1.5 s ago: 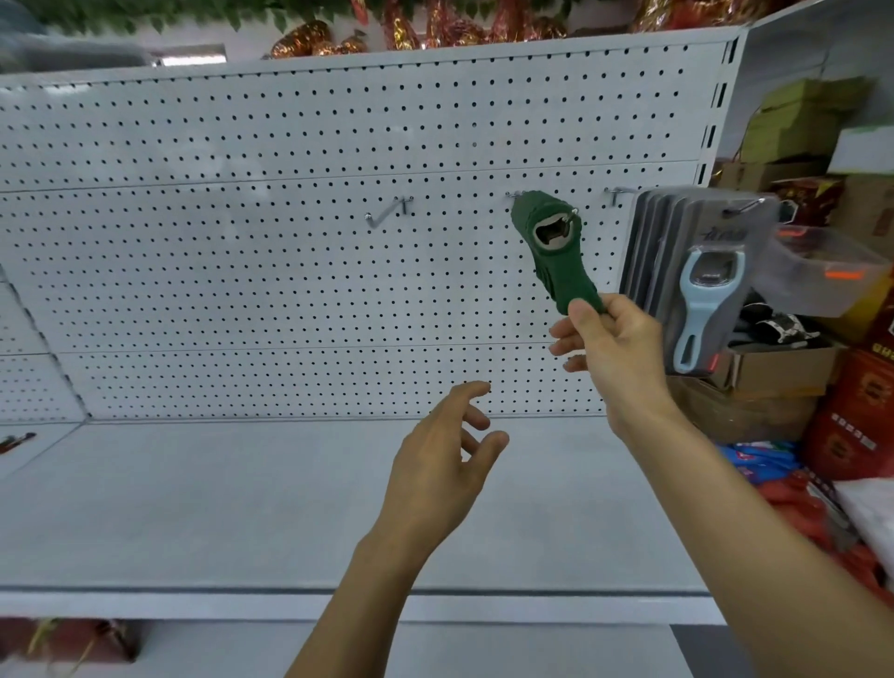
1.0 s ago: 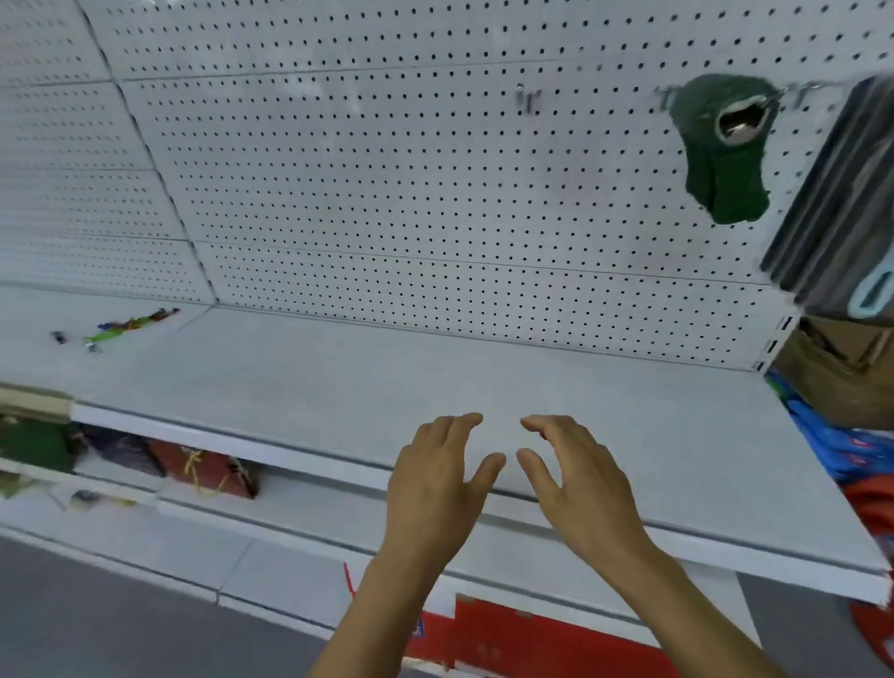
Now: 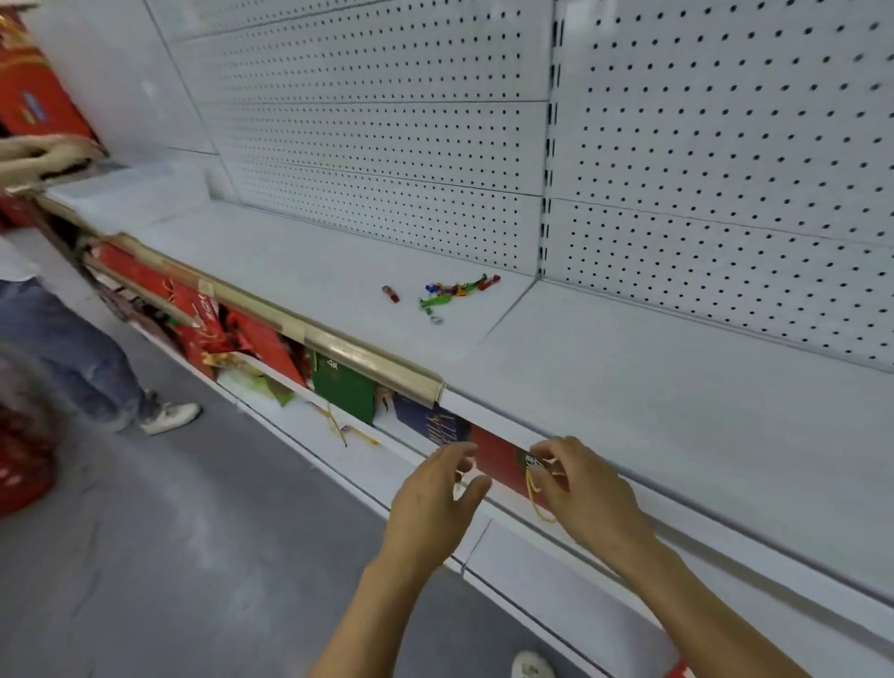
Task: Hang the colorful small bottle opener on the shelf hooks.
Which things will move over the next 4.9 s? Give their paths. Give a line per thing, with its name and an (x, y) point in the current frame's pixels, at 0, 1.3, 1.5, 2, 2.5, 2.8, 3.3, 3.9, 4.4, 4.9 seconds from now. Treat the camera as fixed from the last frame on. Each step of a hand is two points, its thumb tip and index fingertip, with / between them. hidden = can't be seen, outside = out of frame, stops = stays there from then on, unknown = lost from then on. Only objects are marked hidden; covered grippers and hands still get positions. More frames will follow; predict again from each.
small silver keyring bottle opener: (434, 319) (433, 322) (431, 327) (433, 325) (629, 409) outside outside hidden hidden hidden
small red keyring bottle opener: (391, 294) (403, 296) (394, 285) (432, 287) (590, 368) (793, 524) outside outside outside outside
left hand: (489, 465)/(481, 437) (389, 292)/(397, 290) (383, 290)/(384, 291) (439, 288)/(435, 305) (612, 382)/(609, 402) (868, 576)/(845, 608) outside outside outside unknown
right hand: (530, 453)/(524, 440) (434, 315)/(442, 319) (426, 318)/(431, 327) (431, 304)/(424, 320) (663, 394)/(639, 412) outside outside unknown

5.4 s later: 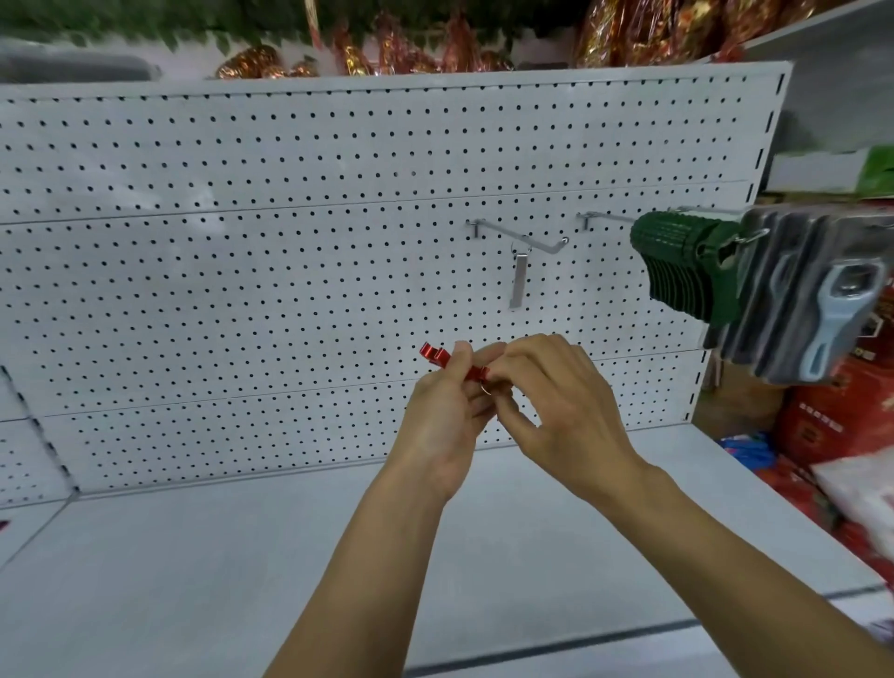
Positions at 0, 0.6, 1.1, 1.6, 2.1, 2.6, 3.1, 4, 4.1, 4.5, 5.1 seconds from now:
small red keyring bottle opener: (453, 362) (563, 341) (547, 285) (535, 283) stops
left hand: (467, 346)/(514, 355) (557, 344)/(574, 344) (540, 312)/(551, 297) (549, 350)/(523, 304) (506, 472)/(478, 432) outside/(251, 649) outside outside outside outside outside
right hand: (508, 383)/(498, 376) (579, 276)/(581, 293) (567, 225)/(554, 238) (553, 238)/(533, 241) (537, 409)/(531, 365) (309, 674)/(306, 622) outside outside outside outside outside

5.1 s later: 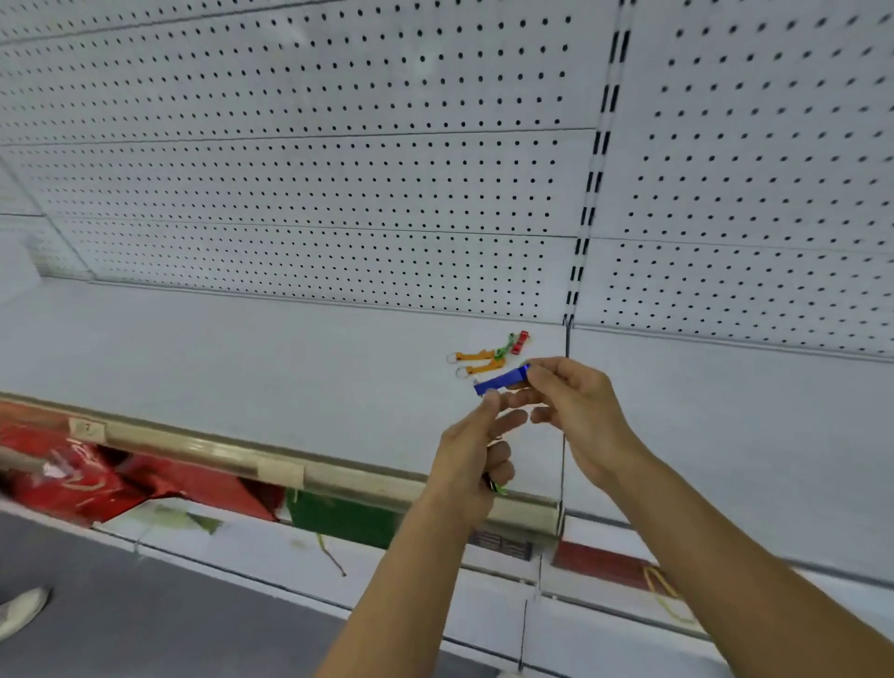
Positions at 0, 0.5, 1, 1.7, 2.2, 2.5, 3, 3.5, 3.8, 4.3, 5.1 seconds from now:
small blue keyring bottle opener: (501, 380) (762, 497) outside hidden hidden hidden outside stops
small green keyring bottle opener: (492, 484) (675, 566) outside outside outside outside outside outside outside hidden outside
left hand: (495, 394)/(519, 402) (727, 475)/(740, 479) outside outside outside outside outside outside unknown
right hand: (532, 373)/(516, 372) (858, 520)/(828, 504) outside unknown

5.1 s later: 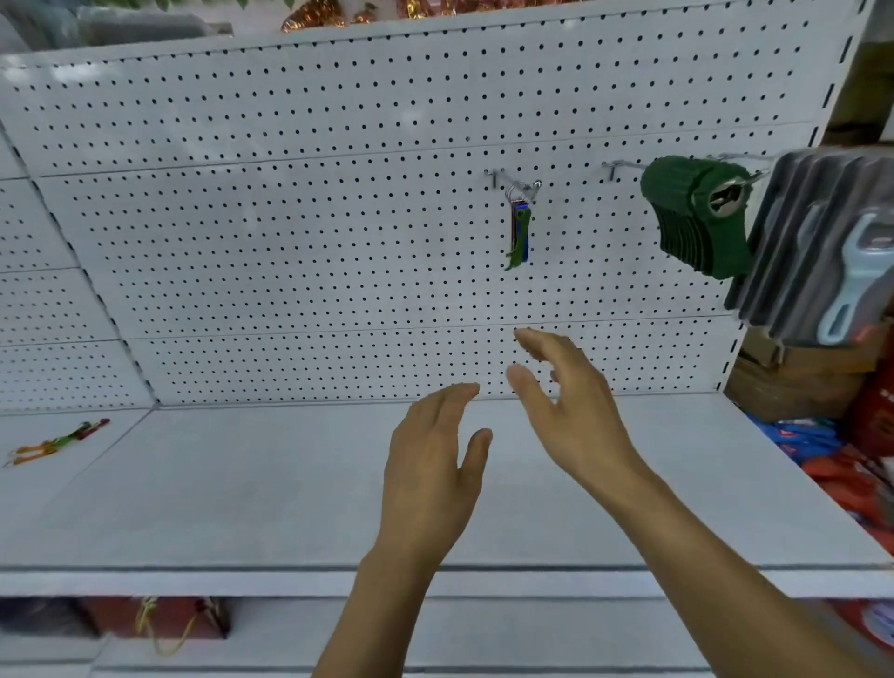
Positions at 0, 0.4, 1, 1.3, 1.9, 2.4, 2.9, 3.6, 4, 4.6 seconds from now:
small orange keyring bottle opener: (34, 447) (34, 447) (34, 447) (34, 447) (34, 447) (32, 447) outside outside outside (229, 561)
small orange keyring bottle opener: (36, 454) (36, 454) (36, 454) (36, 454) (36, 454) (36, 461) outside outside outside (210, 528)
left hand: (480, 435)/(471, 389) (384, 572)/(361, 520) (64, 609)/(76, 576) outside outside (11, 479)/(4, 475) outside outside outside (225, 546)/(207, 577)
right hand: (510, 376)/(511, 340) (413, 562)/(416, 510) (128, 599)/(146, 561) (27, 574)/(40, 552) (23, 434)/(28, 436) (48, 435)/(55, 437) (7, 443)/(14, 450) outside outside (260, 530)/(254, 536)

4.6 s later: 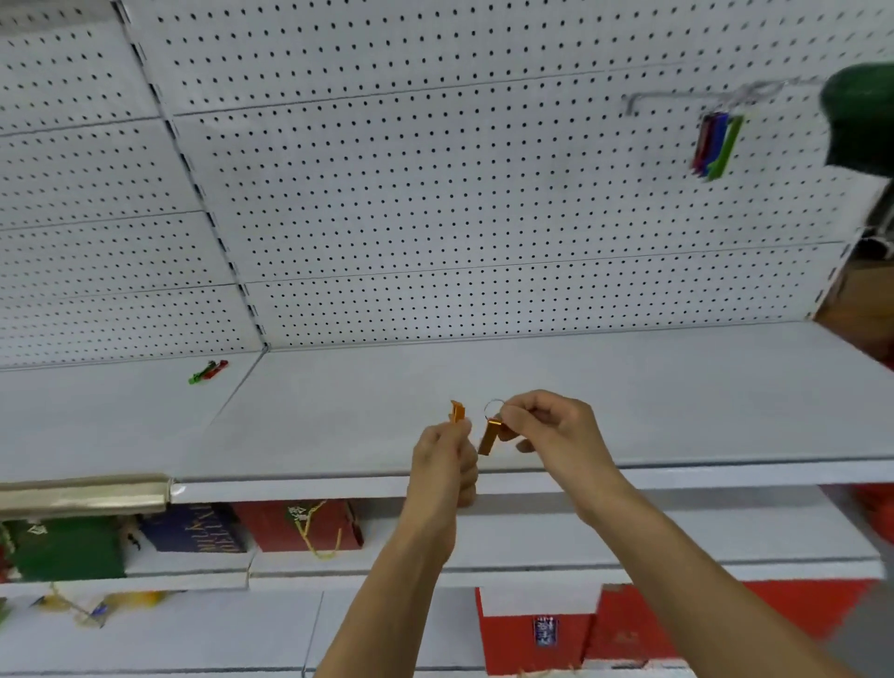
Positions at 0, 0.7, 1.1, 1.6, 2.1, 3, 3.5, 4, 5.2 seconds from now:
small orange keyring bottle opener: (489, 436) (792, 231) (789, 130) (721, 152) stops
small orange keyring bottle opener: (457, 414) (690, 360) (721, 297) (700, 278) (703, 270) (746, 146) (738, 153) stops
left hand: (469, 429)/(471, 449) (668, 365)/(679, 355) (710, 290)/(709, 288) (691, 239)/(705, 246) (698, 229)/(699, 235) (718, 282)/(714, 262) (694, 325)/(683, 296) (530, 472)/(493, 433) (170, 394)/(170, 385)
right hand: (510, 411)/(506, 416) (821, 184)/(819, 189) (822, 75)/(826, 79) (759, 119)/(758, 116) (722, 222)/(716, 229) (786, 96)/(772, 108) (753, 199)/(743, 188) (545, 456)/(535, 423) (202, 379)/(206, 368)

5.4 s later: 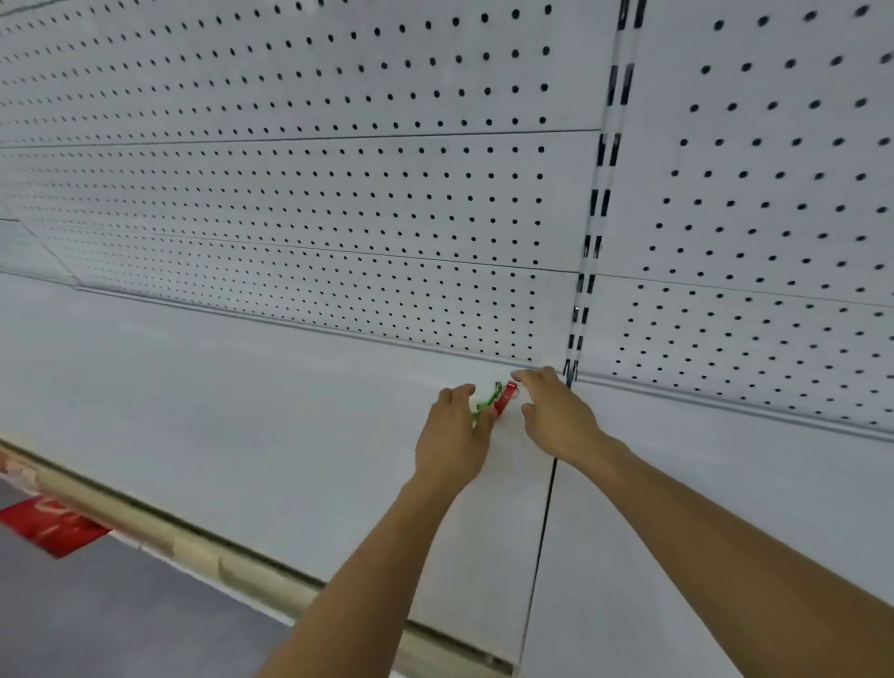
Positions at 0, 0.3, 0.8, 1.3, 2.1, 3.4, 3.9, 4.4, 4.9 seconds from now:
small red keyring bottle opener: (504, 397) (508, 386) (503, 462) outside hidden hidden hidden hidden hidden
small green keyring bottle opener: (489, 400) (496, 384) (490, 435) (554, 677) hidden hidden hidden hidden hidden
left hand: (489, 402)/(471, 382) (496, 388)/(485, 392) (484, 447)/(483, 458) outside unknown
right hand: (526, 403)/(513, 370) (513, 390)/(508, 380) (513, 464)/(524, 464) outside unknown

